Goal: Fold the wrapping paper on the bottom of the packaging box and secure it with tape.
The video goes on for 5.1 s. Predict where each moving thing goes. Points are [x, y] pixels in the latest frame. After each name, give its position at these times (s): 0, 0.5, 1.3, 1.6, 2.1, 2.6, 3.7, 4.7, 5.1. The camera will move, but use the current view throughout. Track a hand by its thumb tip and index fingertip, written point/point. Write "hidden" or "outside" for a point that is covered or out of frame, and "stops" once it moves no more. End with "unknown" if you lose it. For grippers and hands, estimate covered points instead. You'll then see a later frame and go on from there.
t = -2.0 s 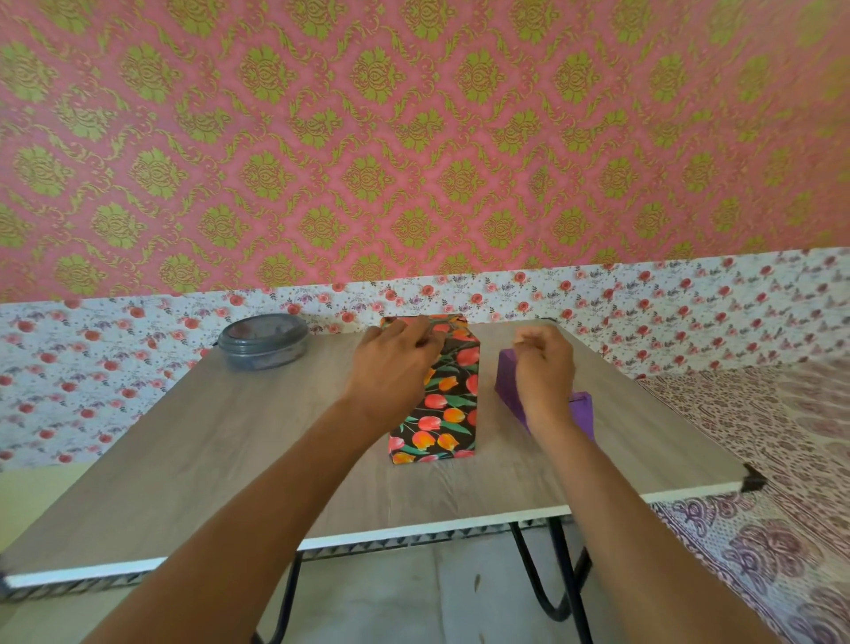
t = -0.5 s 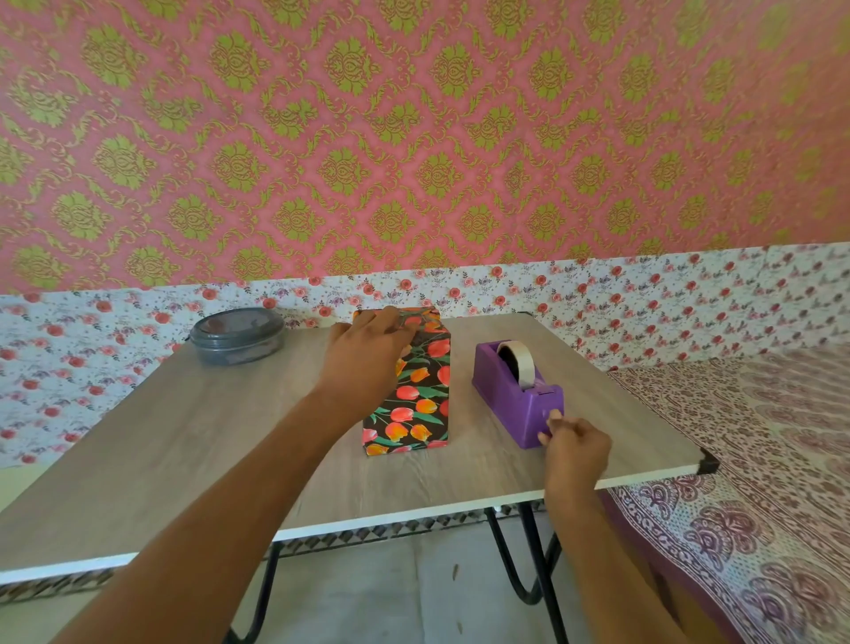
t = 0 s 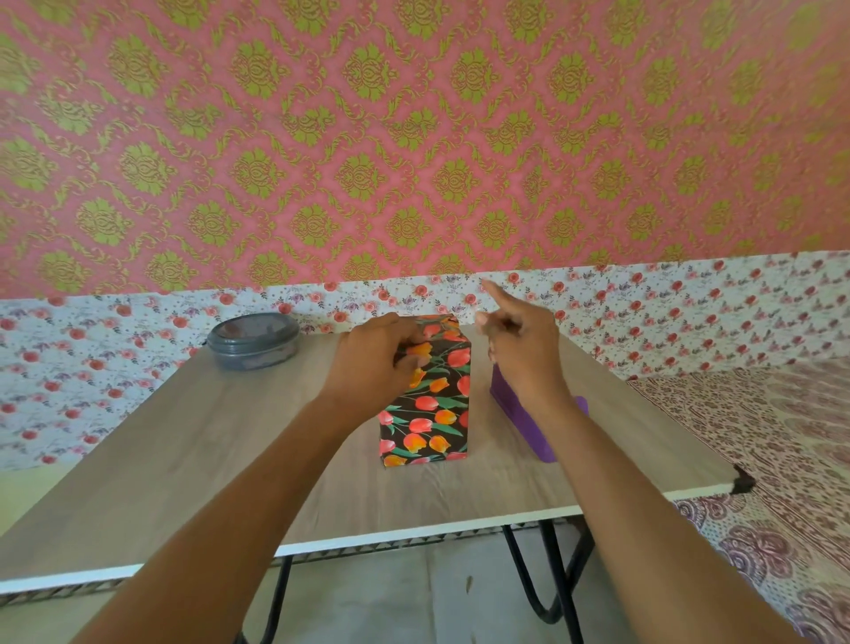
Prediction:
left hand: [424, 357]/[420, 346] [425, 355]/[421, 342] [413, 346]/[422, 343] [422, 357]/[444, 328] [418, 357]/[433, 322] [420, 350]/[436, 322] [425, 355]/[422, 330] [396, 372]/[388, 345] [401, 372]/[384, 349]
right hand: [481, 315]/[483, 285] [452, 336]/[463, 325] [436, 333]/[471, 348] [464, 344]/[464, 347] [554, 375]/[586, 379] [542, 399]/[568, 405] [558, 431]/[555, 434] [409, 314]/[422, 305] [407, 327]/[429, 316]

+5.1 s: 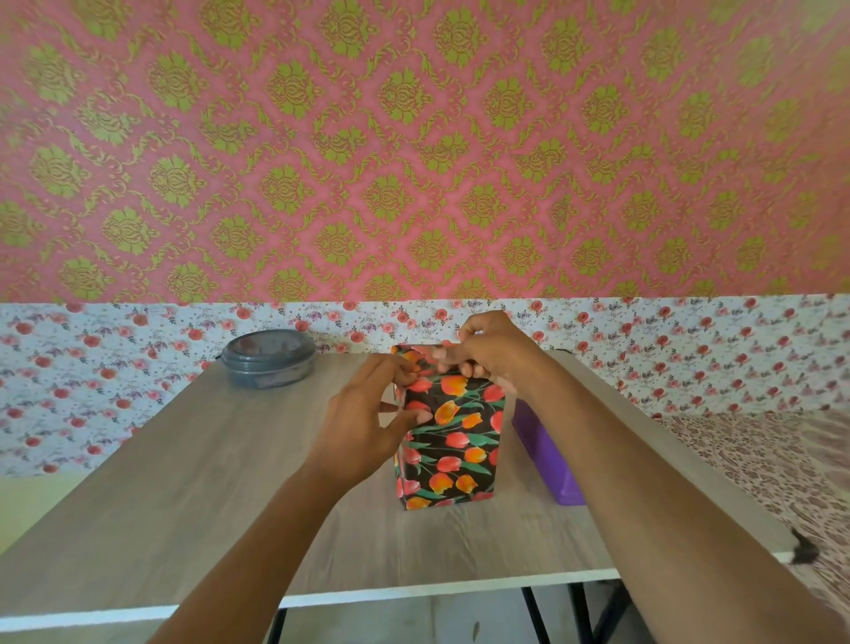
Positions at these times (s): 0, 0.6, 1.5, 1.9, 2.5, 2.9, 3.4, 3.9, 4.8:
box wrapped in tulip paper: [449, 428] [447, 426] [448, 427] [448, 426] [448, 427] [446, 426] [414, 418] [429, 432] [405, 436]
left hand: [432, 406]/[414, 381] [430, 403]/[412, 387] [430, 406]/[415, 381] [429, 405]/[414, 380] [440, 403]/[424, 354] [428, 382]/[410, 359] [350, 388]/[344, 437] [383, 398]/[378, 393] [327, 397]/[355, 397]
right hand: [437, 357]/[462, 346] [436, 364]/[445, 364] [425, 367]/[445, 374] [443, 368]/[479, 364] [460, 350]/[490, 351] [502, 401]/[484, 404] [410, 378]/[386, 347] [482, 400]/[477, 405] [475, 402]/[437, 413]

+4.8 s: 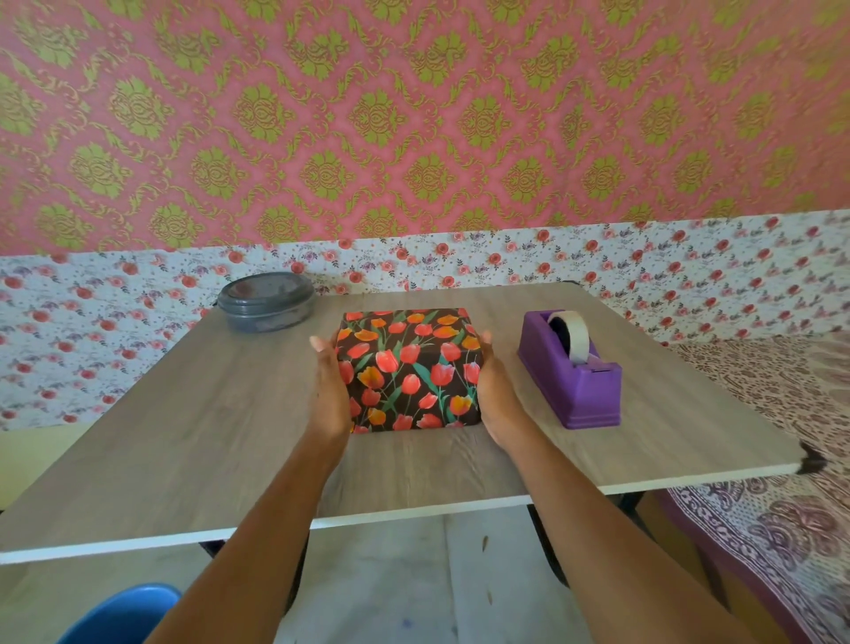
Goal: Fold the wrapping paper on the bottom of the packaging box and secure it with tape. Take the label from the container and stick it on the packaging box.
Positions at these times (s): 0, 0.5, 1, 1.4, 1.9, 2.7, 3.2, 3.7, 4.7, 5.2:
box wrapped in tulip paper: [409, 369] [413, 368] [413, 368] [413, 368] [413, 368] [413, 368] [413, 368] [472, 341] [500, 349] [500, 349]
purple tape dispenser: [570, 368] [570, 368] [572, 360] [639, 357] [646, 361] [638, 353] stops
left hand: [324, 331]/[355, 333] [476, 405]/[467, 367] [604, 417]/[576, 388] [679, 407]/[639, 389] [701, 406]/[647, 387] [618, 377]/[609, 348] [386, 357]/[360, 329] [437, 329]/[422, 306] [279, 338]/[269, 326] [249, 301]/[246, 291]
right hand: [480, 333]/[441, 346] [588, 385]/[596, 368] [585, 384]/[609, 372] [662, 377]/[689, 367] [685, 379]/[714, 368] [679, 357]/[701, 339] [480, 367]/[495, 339] [526, 331]/[521, 319] [332, 334]/[332, 319] [280, 293]/[284, 276]

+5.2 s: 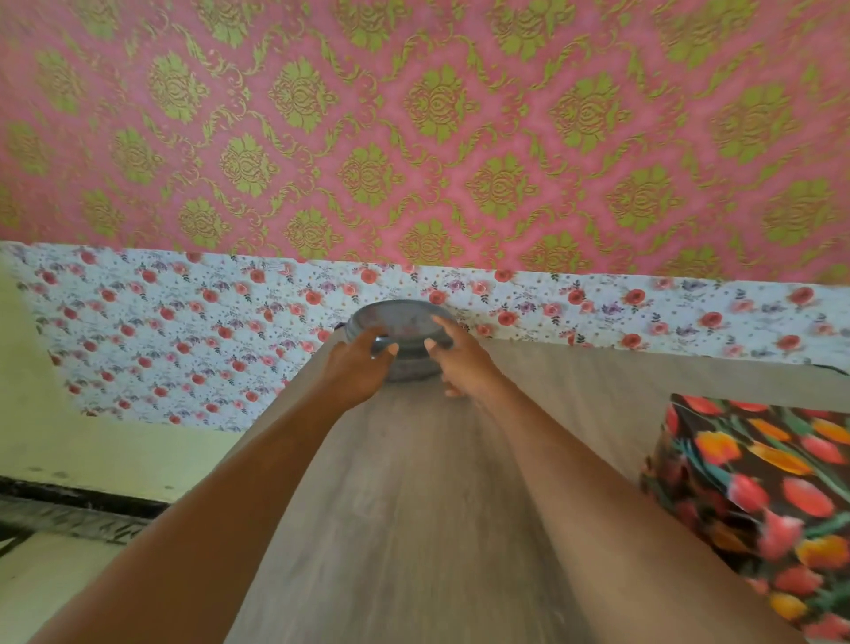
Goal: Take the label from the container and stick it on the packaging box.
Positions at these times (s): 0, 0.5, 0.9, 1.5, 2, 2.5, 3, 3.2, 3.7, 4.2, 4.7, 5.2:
clear round container: [405, 359] [418, 391] [436, 544] [413, 515] [410, 526] [420, 524] [422, 518] [426, 521] [441, 508] [440, 513] [445, 503] [452, 485]
gray round lid: [401, 324] [415, 348] [427, 467] [411, 449] [404, 459] [414, 460] [415, 456] [417, 452] [434, 452] [433, 443] [437, 437] [276, 435]
left hand: [391, 343]/[386, 328] [400, 375]/[383, 361] [424, 573]/[394, 538] [364, 484]/[327, 460] [356, 484]/[369, 470] [456, 582]/[398, 468] [452, 568]/[402, 471] [458, 557]/[402, 469] [512, 548]/[408, 495] [496, 511]/[458, 463] [491, 472]/[471, 404] [187, 412]/[184, 396]
right hand: [429, 337]/[433, 313] [451, 365]/[447, 373] [512, 508]/[496, 518] [485, 454]/[508, 461] [510, 524]/[498, 502] [516, 557]/[507, 524] [504, 528]/[511, 512] [510, 520]/[514, 504] [521, 510]/[527, 509] [518, 509]/[524, 509] [525, 516]/[534, 514] [566, 503]/[553, 472]

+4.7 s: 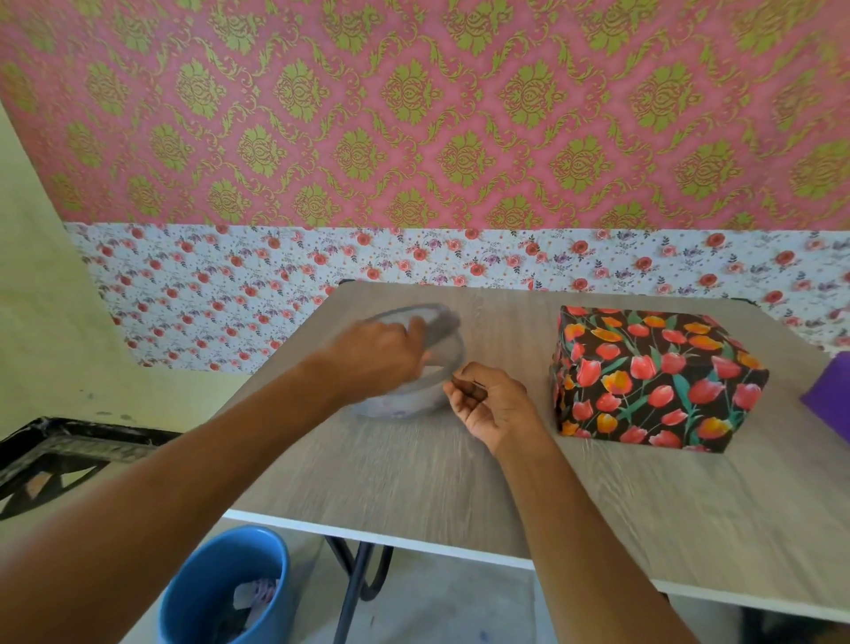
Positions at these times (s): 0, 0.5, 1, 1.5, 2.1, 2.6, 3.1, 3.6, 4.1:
clear round container: [408, 382] [414, 375] [436, 366] stops
gray round lid: [400, 337] [296, 341] [303, 379] stops
white printed label: hidden [438, 376] [438, 376] [441, 350] [475, 458] [477, 474] [488, 427] [518, 415] [509, 422]
white label backing paper: hidden hidden hidden hidden hidden [434, 429] [448, 449] [428, 448] [388, 420]
left hand: [424, 346]/[416, 310] [242, 317]/[238, 312] [253, 404]/[250, 411] [245, 385]/[240, 420] [444, 414]/[457, 413] [451, 443]/[444, 426] [417, 438]/[445, 438] [402, 426]/[412, 417] [395, 417]/[402, 408]
right hand: [452, 379]/[456, 376] [480, 373]/[475, 357] [451, 371]/[438, 346] [444, 333]/[431, 331] [483, 422]/[481, 407] [466, 447]/[467, 434] [506, 414]/[516, 414] [513, 416]/[525, 397] [499, 419]/[516, 413]

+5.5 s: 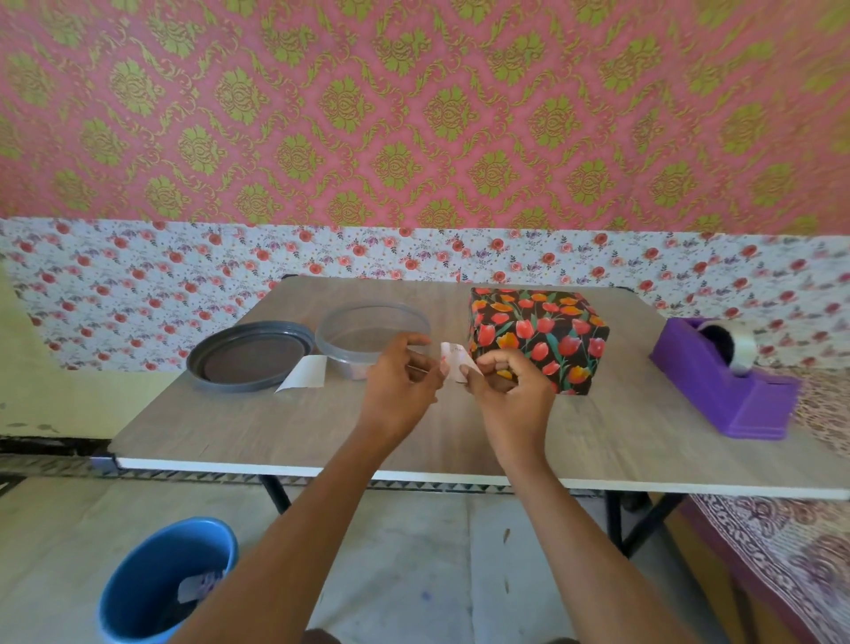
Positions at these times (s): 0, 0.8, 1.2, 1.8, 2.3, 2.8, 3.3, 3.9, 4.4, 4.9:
white printed label: [457, 361] [506, 303] [516, 276] [510, 290] [511, 292] [512, 295] stops
left hand: [446, 360]/[430, 341] [466, 301]/[471, 301] [487, 272]/[478, 269] [484, 291]/[468, 274] [487, 290]/[455, 261] [487, 291]/[468, 267] [485, 298]/[492, 293] [483, 294]/[491, 299] [481, 298]/[494, 291] [478, 293]/[490, 290]
right hand: [464, 370]/[475, 362] [536, 300]/[540, 301] [542, 267]/[546, 266] [532, 288]/[544, 290] [526, 289]/[543, 291] [526, 292]/[543, 292] [534, 295]/[533, 306] [542, 299]/[548, 309] [538, 294]/[539, 306] [538, 300]/[535, 303]

